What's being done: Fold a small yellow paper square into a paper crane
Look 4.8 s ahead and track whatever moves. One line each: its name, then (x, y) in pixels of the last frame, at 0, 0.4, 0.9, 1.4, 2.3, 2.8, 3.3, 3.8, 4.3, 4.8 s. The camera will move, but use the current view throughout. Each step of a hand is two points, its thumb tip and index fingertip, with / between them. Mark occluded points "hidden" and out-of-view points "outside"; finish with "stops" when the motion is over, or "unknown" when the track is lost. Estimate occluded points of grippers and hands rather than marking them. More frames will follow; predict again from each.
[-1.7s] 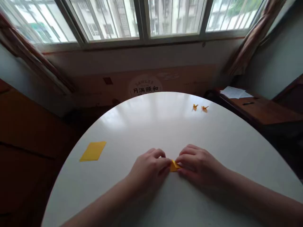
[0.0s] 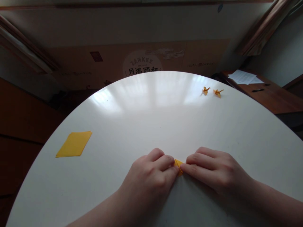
folded yellow origami paper: (178, 166) (178, 166) (178, 166) (179, 167) (181, 169) (181, 170) (181, 169) (178, 166) (181, 167) (185, 169)
left hand: (176, 171)/(178, 174) (177, 171)/(178, 172) (176, 172)/(180, 173) (176, 170)/(178, 171) (177, 169)/(179, 168) (178, 170)/(178, 168) (174, 170)/(178, 168) (171, 174)/(177, 172) (169, 176)/(175, 175) (179, 179)/(182, 179)
right hand: (191, 168)/(184, 172) (190, 167)/(182, 171) (191, 169)/(181, 171) (190, 170)/(183, 173) (190, 169)/(182, 171) (191, 169)/(192, 177) unknown

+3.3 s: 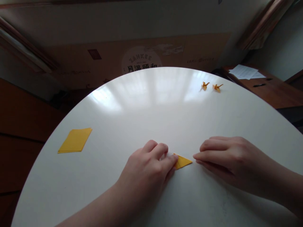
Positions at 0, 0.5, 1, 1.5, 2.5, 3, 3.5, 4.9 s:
folded yellow origami paper: (179, 162) (176, 160) (179, 160) (183, 161) (181, 167) (184, 172) (182, 170) (183, 165)
left hand: (172, 163)/(176, 162) (168, 167)/(175, 165) (167, 169)/(173, 168) (177, 171)/(180, 171) (179, 183)/(178, 187) (173, 175)/(176, 181) (176, 171)/(179, 171) (182, 164)/(175, 149)

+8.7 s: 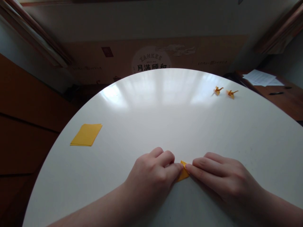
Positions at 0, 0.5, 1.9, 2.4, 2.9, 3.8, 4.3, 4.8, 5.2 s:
left hand: (178, 169)/(178, 173) (178, 169)/(182, 172) (178, 166)/(179, 165) (177, 169)/(180, 166) (177, 170)/(181, 167) (177, 168)/(182, 166) (176, 168)/(185, 167) (170, 147)/(169, 149) (170, 144)/(161, 157)
right hand: (197, 173)/(186, 170) (198, 175)/(185, 170) (195, 172)/(186, 172) (196, 172)/(189, 174) (198, 174)/(189, 173) (200, 173)/(203, 183) (211, 145)/(204, 148) (209, 137)/(202, 139) (196, 133)/(195, 139)

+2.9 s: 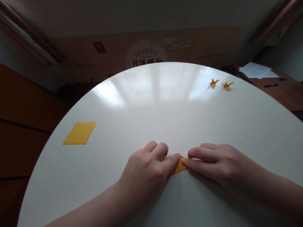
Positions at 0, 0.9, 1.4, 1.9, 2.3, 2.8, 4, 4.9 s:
left hand: (173, 163)/(177, 160) (173, 162)/(178, 159) (172, 161)/(181, 160) (165, 141)/(165, 143) (165, 138)/(157, 152) (167, 140)/(162, 146) (172, 171)/(170, 168) (170, 169)/(171, 165)
right hand: (194, 166)/(185, 165) (195, 165)/(199, 175) (205, 137)/(199, 141) (203, 129)/(197, 132) (191, 125)/(190, 132) (187, 134)/(184, 133) (189, 173)/(177, 169) (190, 174)/(179, 166)

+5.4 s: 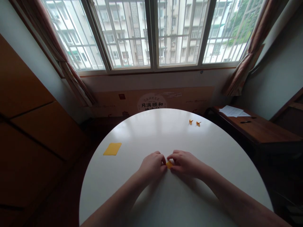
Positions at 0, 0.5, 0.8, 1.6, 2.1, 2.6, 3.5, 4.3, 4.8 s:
folded yellow origami paper: (169, 165) (170, 166) (171, 166) (172, 164) (170, 157) (171, 161) (176, 154) (175, 165) (174, 164)
left hand: (164, 166)/(166, 166) (165, 166)/(166, 167) (166, 167)/(168, 167) (169, 163)/(168, 168) (167, 155)/(168, 156) (168, 160)/(169, 161) (162, 152)/(162, 153) (173, 163)/(173, 165) (171, 159)/(170, 162)
right hand: (174, 168)/(168, 163) (175, 168)/(172, 167) (175, 169)/(173, 167) (174, 162)/(173, 160) (169, 161)/(170, 158) (171, 159)/(170, 161) (178, 151)/(178, 154) (175, 163)/(174, 165) (178, 162)/(179, 164)

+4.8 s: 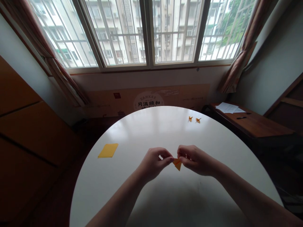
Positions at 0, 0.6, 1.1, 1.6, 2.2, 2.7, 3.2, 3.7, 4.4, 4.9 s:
folded yellow origami paper: (178, 163) (179, 165) (178, 161) (177, 156) (175, 161) (173, 158) (170, 151) (174, 161) (174, 162) (174, 153)
left hand: (174, 158)/(173, 162) (176, 160)/(175, 164) (174, 156)/(172, 160) (175, 155)/(175, 157) (174, 159)/(175, 162) (172, 154)/(171, 157) (168, 147)/(167, 150) (172, 159)/(172, 160) (168, 162)/(170, 162) (164, 148)/(164, 153)
right hand: (182, 160)/(182, 162) (177, 162)/(180, 164) (180, 154)/(182, 157) (177, 155)/(180, 157) (177, 162)/(178, 163) (180, 160)/(181, 162) (178, 151)/(177, 150) (175, 158)/(177, 160) (175, 159)/(176, 161) (174, 148)/(177, 151)

